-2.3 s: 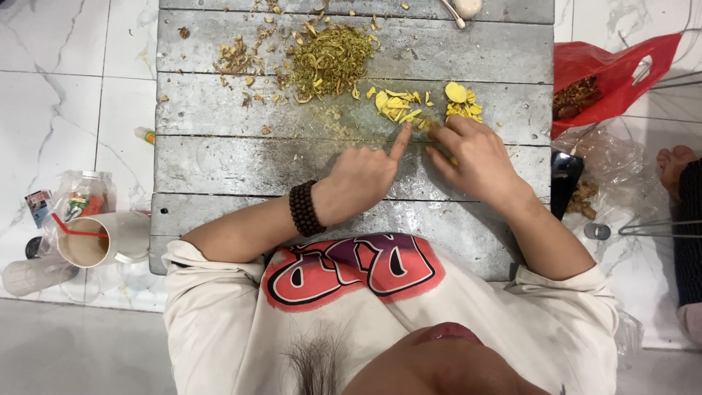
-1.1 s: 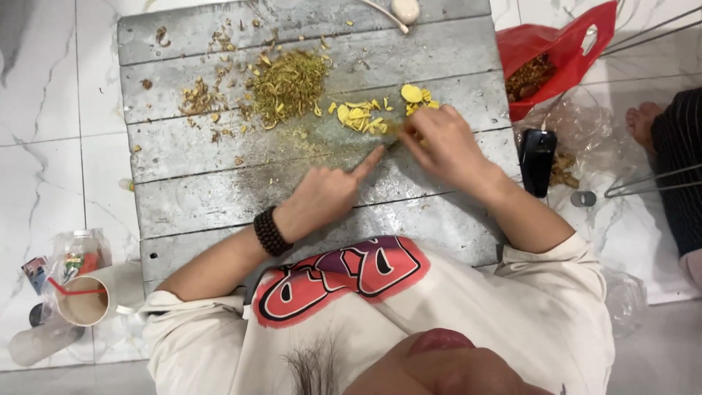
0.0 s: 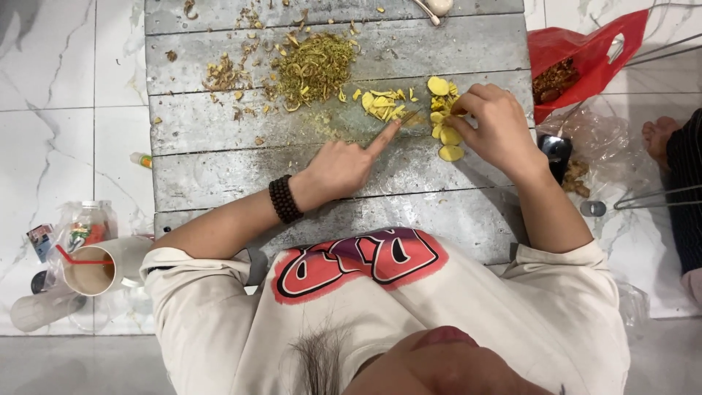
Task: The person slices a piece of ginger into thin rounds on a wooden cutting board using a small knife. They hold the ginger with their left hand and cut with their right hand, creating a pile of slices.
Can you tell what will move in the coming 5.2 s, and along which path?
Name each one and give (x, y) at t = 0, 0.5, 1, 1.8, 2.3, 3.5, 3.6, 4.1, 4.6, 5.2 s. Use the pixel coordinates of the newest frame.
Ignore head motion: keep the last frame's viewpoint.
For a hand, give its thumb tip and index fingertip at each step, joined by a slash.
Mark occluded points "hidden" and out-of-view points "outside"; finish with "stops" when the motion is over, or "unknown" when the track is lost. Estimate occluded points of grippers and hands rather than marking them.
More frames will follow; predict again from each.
small stack of yellow ginger slices: (451, 116) (434, 120) (412, 124) stops
left hand: (366, 151)/(394, 120) (362, 148)/(390, 113) (361, 151)/(393, 118) (357, 151)/(393, 118) (364, 155)/(401, 128) (352, 151)/(393, 118) (349, 152)/(393, 119) (355, 151)/(399, 125) stops
right hand: (450, 120)/(457, 114) (434, 121)/(437, 117) (424, 136)/(417, 128) (421, 135)/(415, 130) (420, 133)/(416, 129) stops

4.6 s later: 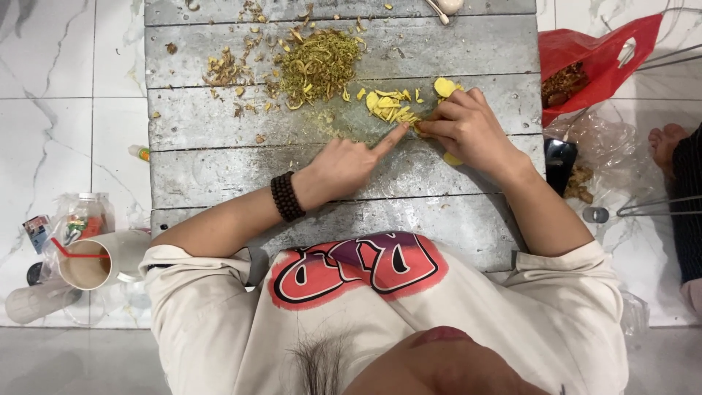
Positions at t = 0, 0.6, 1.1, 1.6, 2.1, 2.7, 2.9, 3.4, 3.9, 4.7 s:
left hand: (360, 151)/(403, 121) (363, 150)/(406, 126) (362, 151)/(407, 126) (362, 151)/(408, 125) (362, 151)/(406, 123) (370, 152)/(411, 127) (366, 157)/(406, 127) (374, 156)/(411, 128) (374, 157)/(410, 129) (363, 167)/(399, 137)
right hand: (423, 131)/(421, 128) (427, 131)/(424, 129) (428, 131)/(425, 129) (430, 132)/(426, 131) (428, 131)/(425, 130) (430, 136)/(428, 131) (425, 144)/(427, 132) (424, 151)/(435, 140) (425, 165)/(431, 142) (424, 165)/(427, 136)

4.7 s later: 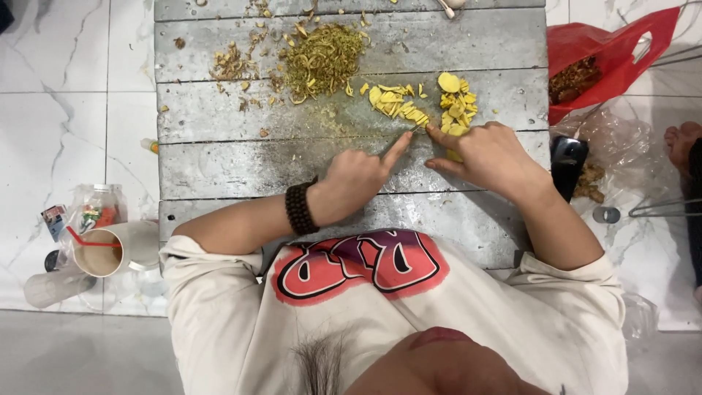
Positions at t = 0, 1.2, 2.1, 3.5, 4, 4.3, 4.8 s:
small knife with yellow handle: (404, 140) (406, 157) (412, 161) (409, 167) (399, 154) (369, 138) (338, 170)
left hand: (372, 165)/(408, 134) (380, 163)/(429, 137) (412, 178)/(443, 146) (414, 170)/(437, 142) (401, 162)/(423, 131) (359, 145)/(391, 110) (168, 151)/(193, 98)
right hand: (434, 163)/(437, 133) (637, 128)/(641, 128) (501, 198)/(507, 193) (518, 252)/(550, 274) (512, 234)/(538, 246) (535, 130)/(537, 129) (396, 109)/(395, 88)

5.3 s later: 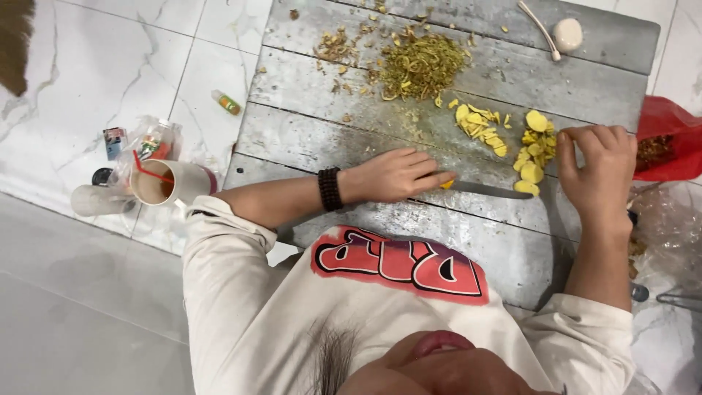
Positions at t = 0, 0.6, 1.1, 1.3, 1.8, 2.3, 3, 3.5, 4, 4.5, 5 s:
small knife with yellow handle: (465, 187) (511, 147) (516, 157) (516, 178) (523, 149) (510, 165) (524, 158) (520, 177) (531, 178) (524, 177) (528, 186)
stack of round yellow ginger slices: (536, 121) (536, 121) (609, 135) (609, 131) (556, 167) (557, 164) (555, 170) stops
left hand: (430, 181)/(455, 170) (465, 157)/(461, 148) (470, 160)/(463, 160) (480, 177)/(467, 175) (476, 165)/(480, 148) (469, 178)/(503, 163) (463, 174)/(502, 158) (469, 188)/(511, 177) (481, 189)/(523, 181) (472, 191)/(514, 175) (478, 202)/(518, 188)
right hand: (565, 137)/(565, 135) (605, 156)/(607, 152) (606, 149)/(614, 134) (611, 140)/(617, 131) (556, 177)/(565, 173) (557, 174)/(565, 168) (571, 178)/(576, 173) (559, 180)/(563, 175) stops

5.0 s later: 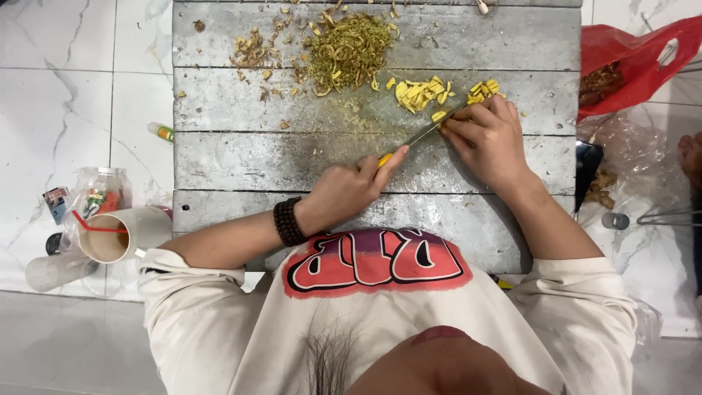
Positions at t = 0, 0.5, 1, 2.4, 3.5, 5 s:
small knife with yellow handle: (412, 142) (420, 136) (414, 144) (415, 137) (410, 156) (415, 152)
left hand: (374, 167)/(405, 145) (382, 162)/(414, 144) (377, 170)/(409, 144) (368, 170)/(408, 137) (373, 184)/(407, 156) (375, 183)/(408, 154)

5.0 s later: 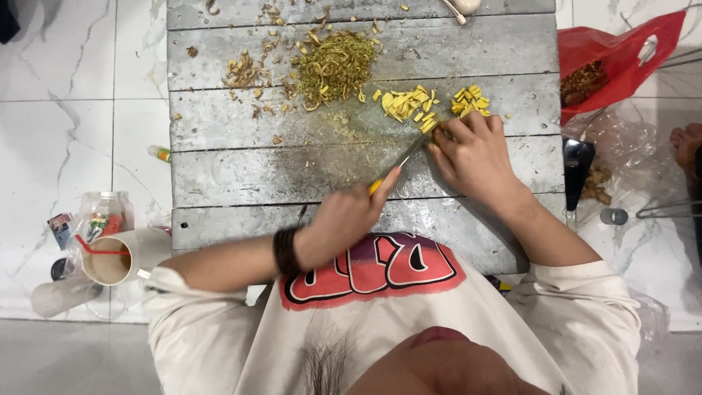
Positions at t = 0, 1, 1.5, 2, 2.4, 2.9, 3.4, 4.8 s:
small knife with yellow handle: (401, 162) (405, 150) (414, 155) (409, 155) (401, 154) (410, 153) (398, 146) (404, 155)
left hand: (365, 194)/(394, 164) (373, 176)/(403, 152) (381, 183)/(412, 158) (378, 187)/(404, 160) (372, 185)/(397, 155) (377, 186)/(405, 155) (361, 185)/(397, 147) (372, 189)/(399, 159)
right hand: (433, 144)/(435, 135) (437, 153)/(439, 133) (440, 148)/(440, 130) (433, 152)/(438, 129) (433, 158)/(434, 134) (426, 160)/(429, 137) (427, 157)/(429, 135) (433, 156)/(429, 141)

